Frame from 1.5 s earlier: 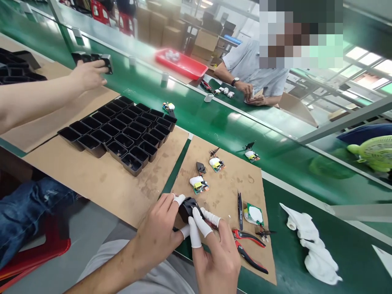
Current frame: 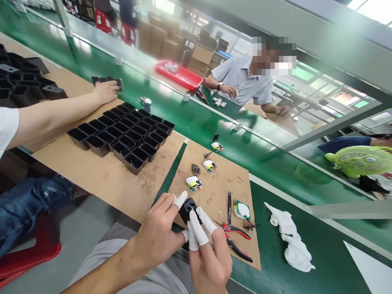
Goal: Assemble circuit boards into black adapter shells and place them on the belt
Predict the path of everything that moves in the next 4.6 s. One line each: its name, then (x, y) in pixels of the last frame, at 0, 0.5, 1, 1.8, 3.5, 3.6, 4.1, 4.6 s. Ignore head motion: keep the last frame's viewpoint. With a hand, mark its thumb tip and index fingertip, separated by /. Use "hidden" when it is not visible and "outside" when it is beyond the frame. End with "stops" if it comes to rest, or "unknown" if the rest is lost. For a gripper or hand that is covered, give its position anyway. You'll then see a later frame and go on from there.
black adapter with plug cover: (188, 211) (200, 210) (216, 212) (189, 205) (185, 109) stops
black adapter shell: (133, 163) (133, 163) (133, 163) (133, 163) (133, 163) (133, 163) (131, 165) (182, 210)
green circuit board with wired plug cover: (217, 146) (217, 146) (217, 146) (217, 146) (211, 132) (227, 148) (242, 190) (225, 222)
left hand: (173, 221)/(185, 209) (182, 220)/(177, 191) (181, 218)/(180, 198) (171, 216)/(181, 199) unknown
right hand: (192, 230)/(190, 213) (208, 215)/(204, 206) (225, 216)/(213, 207) (189, 213)/(200, 198) (196, 144)/(204, 131) (214, 163)/(217, 151) (235, 195)/(232, 180) (225, 239)/(229, 210)

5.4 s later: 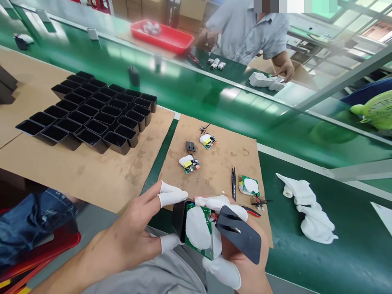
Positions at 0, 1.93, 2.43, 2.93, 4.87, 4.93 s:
black adapter shell: (180, 220) (183, 227) (182, 227) (180, 224) (189, 229) (188, 229)
green circuit board with wired plug cover: (200, 229) (208, 236) (203, 235) (198, 233) hidden hidden
left hand: (178, 225)/(191, 195) (187, 239)/(196, 205) (190, 244)/(197, 206) (187, 242)/(193, 204) (186, 241)/(191, 206) (184, 240)/(192, 205)
right hand: (189, 257)/(205, 203) (206, 266)/(217, 210) (195, 260)/(212, 214) (192, 251)/(206, 216) unknown

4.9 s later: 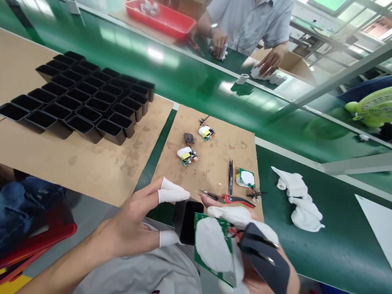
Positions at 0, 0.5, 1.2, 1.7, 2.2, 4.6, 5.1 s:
black adapter shell: (187, 220) (180, 223) (180, 222) (184, 222) (173, 216) (194, 128) (195, 148)
green circuit board with wired plug cover: hidden hidden (191, 228) (191, 227) (182, 218) hidden hidden
black tweezers: (230, 177) (230, 177) (230, 177) (230, 177) (230, 177) (229, 149) (244, 162)
left hand: (182, 231)/(191, 197) (177, 232)/(191, 198) (179, 232)/(191, 200) (184, 228)/(192, 200) (175, 230)/(170, 200) (205, 133)/(189, 126) (204, 156)/(190, 143)

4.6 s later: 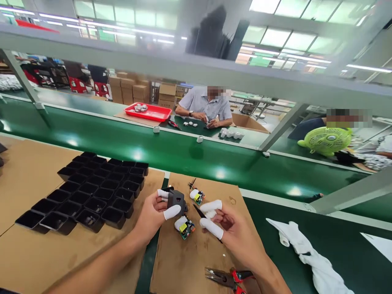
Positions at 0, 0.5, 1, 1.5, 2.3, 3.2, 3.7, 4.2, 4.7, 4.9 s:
black adapter shell: (177, 203) (182, 220) (181, 217) (178, 213) (181, 214) (179, 212) (182, 215) (187, 222) (181, 238) (172, 262)
green circuit board with wired plug cover: hidden hidden hidden hidden hidden hidden hidden (187, 221) (184, 235) (174, 260)
black tweezers: (206, 220) (219, 239) (220, 242) (203, 235) (198, 236) (214, 233) (215, 219) (216, 214) stops
left hand: (185, 208)/(173, 199) (189, 229)/(177, 215) (187, 228)/(178, 214) (183, 219)/(176, 208) (182, 218)/(176, 206) (182, 220)/(175, 206) (185, 223)/(176, 209) (185, 233)/(184, 210) (183, 247)/(172, 223) (167, 269)/(165, 250)
right hand: (199, 220)/(201, 215) (206, 229)/(198, 225) (204, 224)/(200, 234) (198, 223)/(201, 236) (192, 220)/(183, 227) (207, 219)/(195, 214) (210, 213)/(204, 211) (184, 236)/(190, 213) (187, 256)/(195, 224) (176, 275)/(176, 252)

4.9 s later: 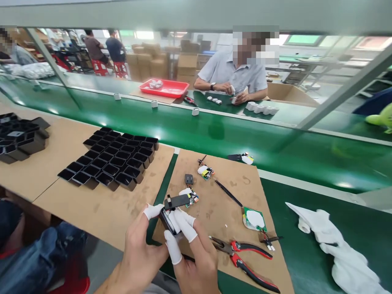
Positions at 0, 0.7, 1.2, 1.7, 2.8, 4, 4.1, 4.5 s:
black adapter shell: (171, 221) (163, 224) (167, 228) (163, 227) (170, 226) (169, 229) stops
green circuit board with wired plug cover: (173, 220) (166, 221) (166, 226) (166, 225) hidden hidden hidden hidden
left hand: (168, 226)/(166, 211) (164, 230)/(160, 220) (164, 230)/(162, 216) (164, 233)/(164, 222) (161, 238)/(161, 240) (163, 236)/(164, 240) (162, 237)/(163, 241) (161, 242)/(161, 243)
right hand: (174, 232)/(173, 213) (173, 231)/(172, 218) (175, 222)/(170, 208) (172, 232)/(159, 219) (180, 239)/(165, 226) (183, 243)/(166, 229) (182, 243)/(167, 228) (181, 246)/(167, 235)

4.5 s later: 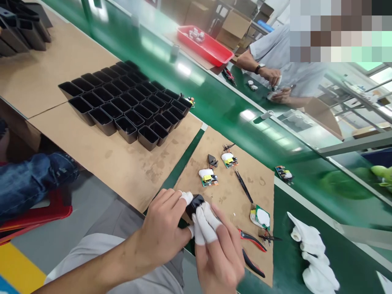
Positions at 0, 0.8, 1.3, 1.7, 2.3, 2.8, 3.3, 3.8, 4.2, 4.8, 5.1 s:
black adapter shell: (193, 207) (188, 208) (191, 207) (194, 203) (196, 202) (196, 202) (195, 199) (195, 197) (194, 195) (219, 206) (200, 202)
left hand: (178, 215)/(184, 219) (179, 214)/(187, 207) (185, 210)/(192, 216) (188, 207)/(195, 212) (188, 202)/(193, 206) (188, 199)/(192, 201) (181, 192)/(186, 191) (179, 191)/(184, 192) (179, 191)/(184, 191) (179, 196)/(183, 194) (186, 215)/(186, 184)
right hand: (201, 226)/(193, 214) (199, 223)/(186, 214) (203, 228)/(195, 217) (201, 223)/(191, 215) (195, 211)/(195, 204) (199, 219)/(193, 205) (203, 217)/(196, 201) (200, 216)/(196, 200) (198, 212)/(195, 198) (226, 207)/(217, 196) (213, 206)/(211, 197)

